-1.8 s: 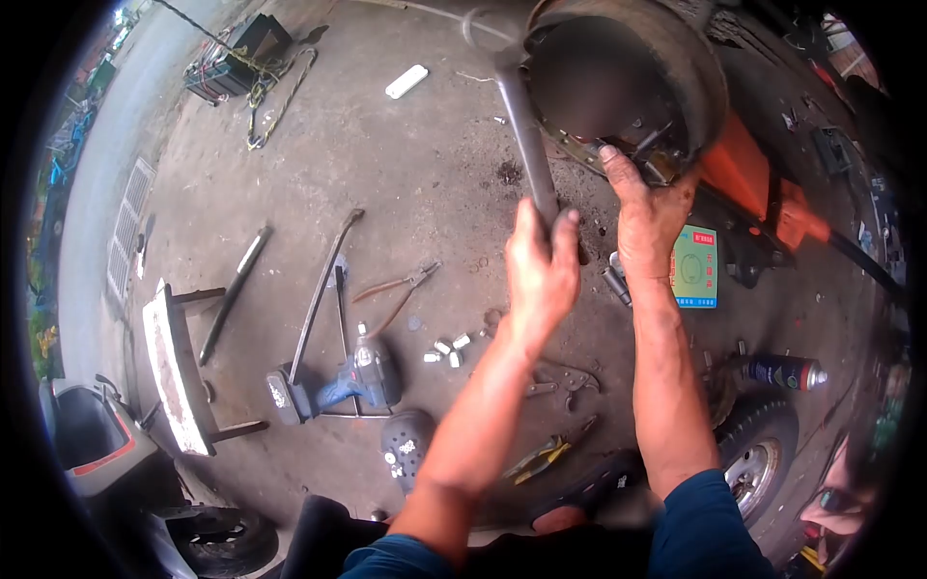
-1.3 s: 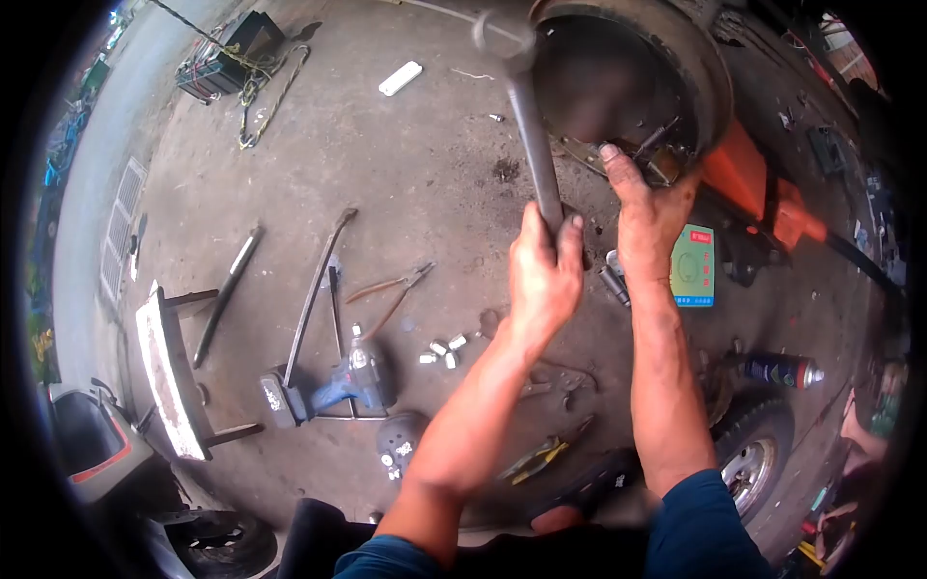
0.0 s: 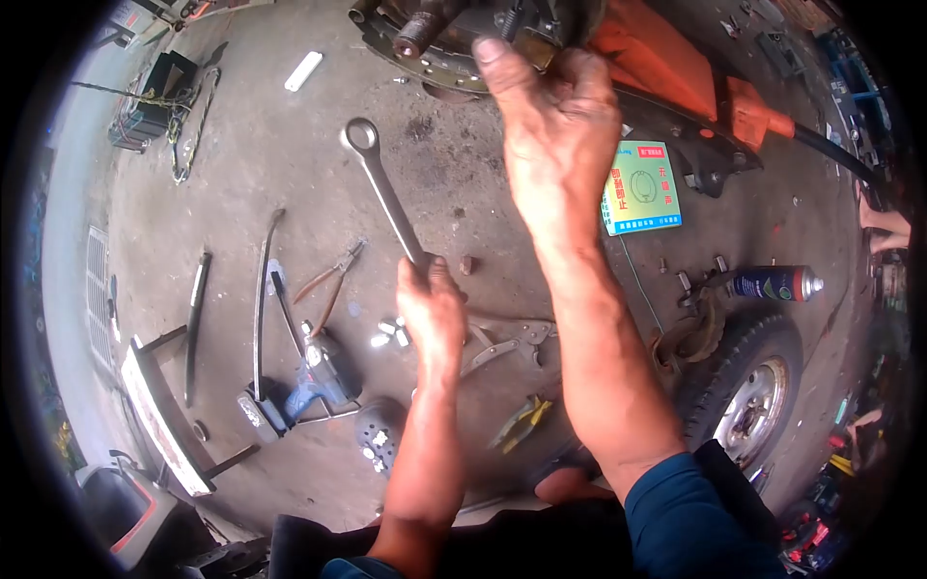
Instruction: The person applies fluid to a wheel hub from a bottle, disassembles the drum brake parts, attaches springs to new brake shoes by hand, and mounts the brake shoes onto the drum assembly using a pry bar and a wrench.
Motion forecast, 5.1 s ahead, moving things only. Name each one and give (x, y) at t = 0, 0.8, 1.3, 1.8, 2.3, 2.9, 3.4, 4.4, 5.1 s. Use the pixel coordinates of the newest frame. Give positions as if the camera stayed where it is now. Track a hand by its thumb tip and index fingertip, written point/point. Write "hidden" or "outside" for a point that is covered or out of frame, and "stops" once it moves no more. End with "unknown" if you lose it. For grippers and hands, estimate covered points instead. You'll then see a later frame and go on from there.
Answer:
large silver combination wrench: (398, 217) (321, 159) (321, 159) (356, 230) (278, 176) (248, 14) (206, 71) (300, 178) (300, 178)
curved brake shoes with springs: (456, 75) (482, 78) (462, 79) (486, 77) (456, 77) (460, 73) (441, 80) (442, 68) (446, 69)
left hand: (439, 259)/(437, 266) outside outside/(419, 1) (365, 246)/(345, 234) (299, 173)/(307, 175) outside (155, 83)/(184, 67) (327, 159)/(311, 160) (391, 7)/(350, 4)
right hand: (486, 49)/(515, 48) (491, 22)/(503, 15) (470, 25)/(505, 14) (479, 32)/(498, 45) (469, 40)/(492, 38) (465, 43)/(473, 51) (460, 47)/(478, 58) (461, 26)/(452, 47) (460, 36)/(472, 68)

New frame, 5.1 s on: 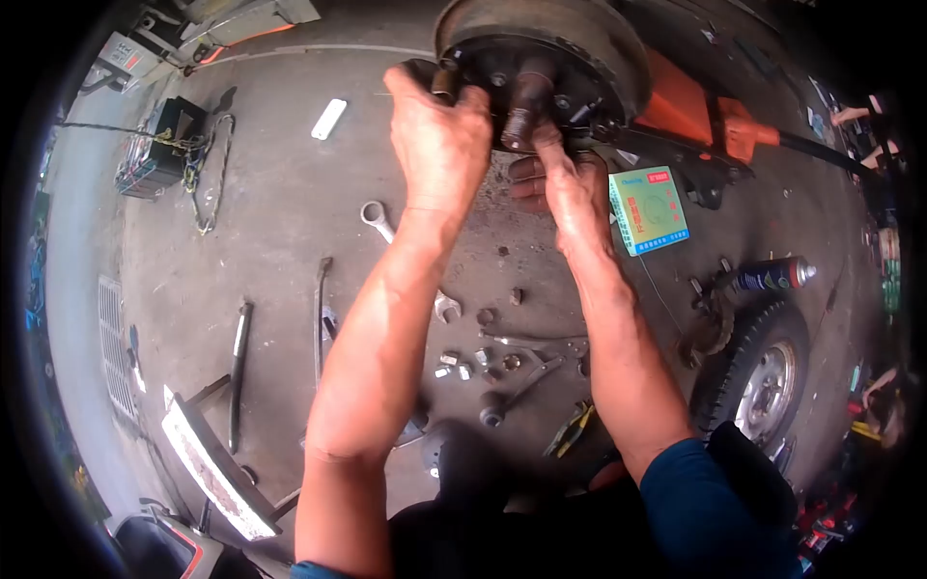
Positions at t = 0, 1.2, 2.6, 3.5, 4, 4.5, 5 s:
large silver combination wrench: (394, 240) (394, 240) (394, 240) (432, 269) (552, 215) (498, 161) (464, 158)
curved steel pry bar: (319, 330) (319, 330) (319, 330) (314, 340) (338, 264) (383, 236) (352, 317)
curved brake shoes with springs: (516, 142) (526, 146) (544, 145) stops
left hand: (472, 87)/(427, 78) (485, 100)/(478, 88) (366, 312)/(358, 294) (327, 373)/(326, 377) (405, 312)/(419, 329) (438, 312)/(450, 321) (436, 343)/(453, 339)
right hand: (536, 120)/(532, 138) (550, 112)/(600, 91) (540, 174)/(585, 157) (459, 289)/(461, 279) (613, 255)/(635, 226) (619, 215)/(638, 179) (622, 205)/(636, 174)

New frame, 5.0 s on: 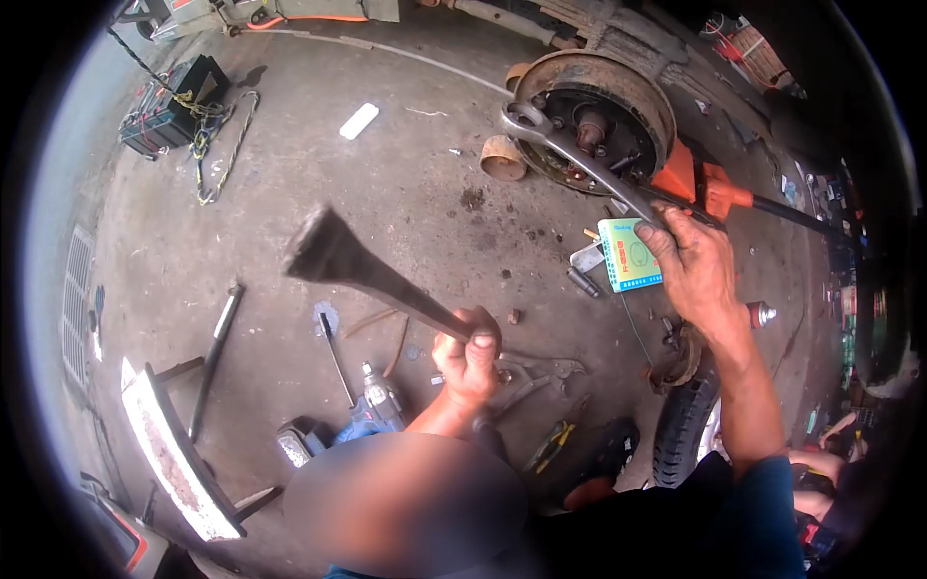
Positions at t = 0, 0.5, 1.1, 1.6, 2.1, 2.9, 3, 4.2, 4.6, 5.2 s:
large silver combination wrench: (597, 171) (597, 172) (627, 168) (614, 162) (604, 165) (615, 164) (611, 168) (609, 150) (629, 163) (567, 214)
curved steel pry bar: (406, 297) (525, 228) (496, 274) (566, 283) (545, 247) (486, 276) (489, 245) (513, 211) (517, 209) (442, 257)
left hand: (484, 329)/(490, 331) (509, 291)/(502, 303) (504, 324)/(496, 318) (528, 307)/(519, 302) (515, 287)/(500, 294) (488, 319)/(477, 306) (491, 314)/(477, 301) (502, 275)/(486, 282) (497, 281)/(484, 285) (450, 329)/(450, 327)
right hand: (648, 231)/(656, 211) (655, 228)/(657, 211) (678, 233)/(682, 214) (678, 226)/(684, 206) (676, 224)/(681, 211) (680, 236)/(685, 219) (680, 240)/(686, 221) (684, 224)/(689, 204) (685, 232)/(688, 220) (598, 274)/(595, 267)

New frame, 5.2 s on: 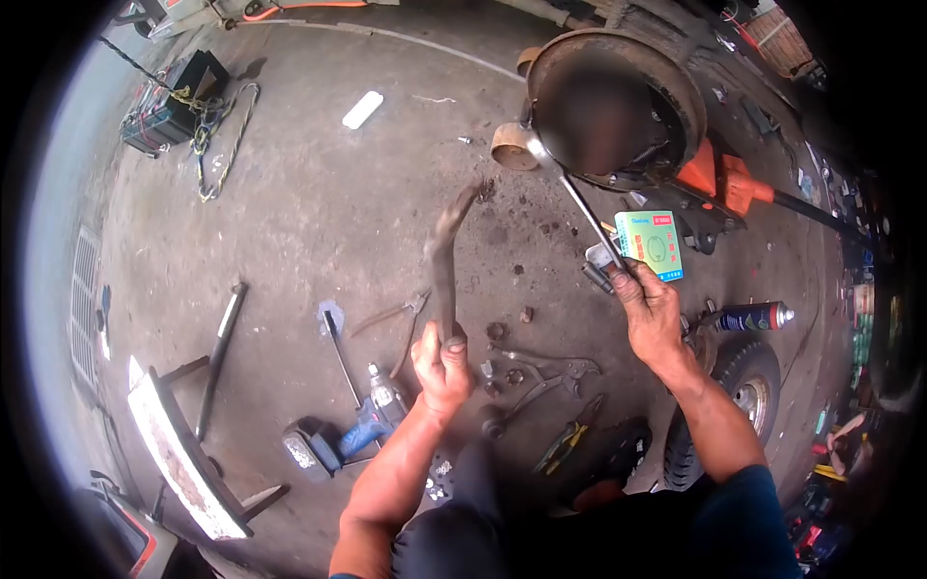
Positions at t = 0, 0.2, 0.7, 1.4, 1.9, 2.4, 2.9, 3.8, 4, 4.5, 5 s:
large silver combination wrench: (588, 214) (588, 206) (595, 211) (638, 249) (620, 251) (606, 228) (602, 259) (687, 228) (682, 226) (710, 243) (682, 234)
curved steel pry bar: (443, 275) (436, 274) (498, 272) (534, 295) (532, 284) (523, 304) (501, 282) (570, 286) (551, 254) (555, 269) (519, 282)
left hand: (458, 335)/(459, 331) (460, 342)/(462, 328) (493, 309)/(485, 312) (516, 353)/(500, 337) (518, 344)/(499, 327) (521, 367)/(508, 344) (498, 344)/(487, 335) (531, 328)/(519, 326) (525, 312)/(512, 314) (535, 334)/(522, 330) (533, 338)/(528, 326)
right hand: (618, 276)/(614, 267) (617, 269)/(615, 259) (618, 262)/(616, 257) (652, 308)/(647, 298) (618, 311)/(608, 304) (584, 314)/(567, 306) (583, 323)/(564, 318) (739, 276)/(750, 264) (730, 279)/(740, 267) (743, 309)/(745, 292) (689, 309)/(682, 301)

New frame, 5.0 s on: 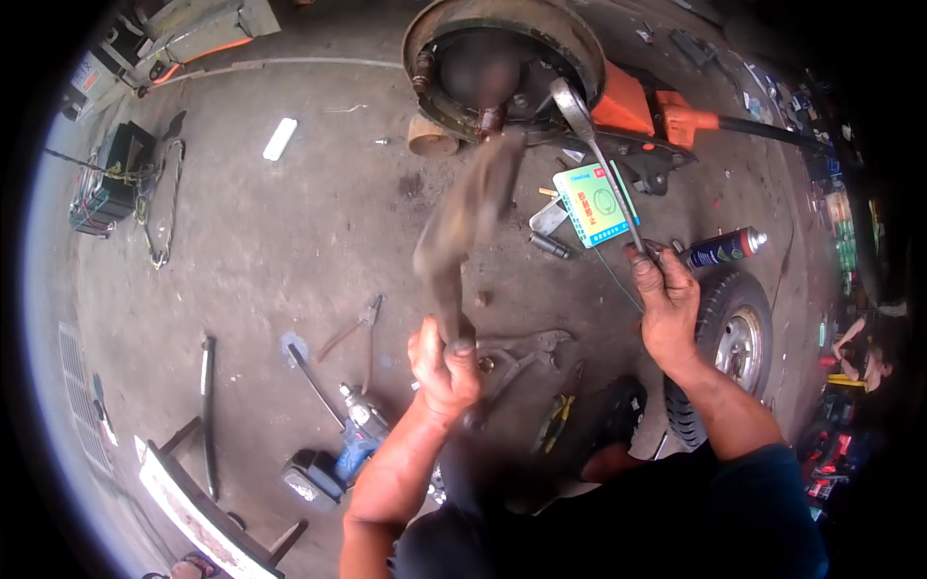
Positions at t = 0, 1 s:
curved steel pry bar: (442, 275) (519, 225)
left hand: (468, 329)/(464, 317) (499, 290)/(483, 299)
right hand: (637, 260)/(630, 252) (621, 264)/(609, 261)

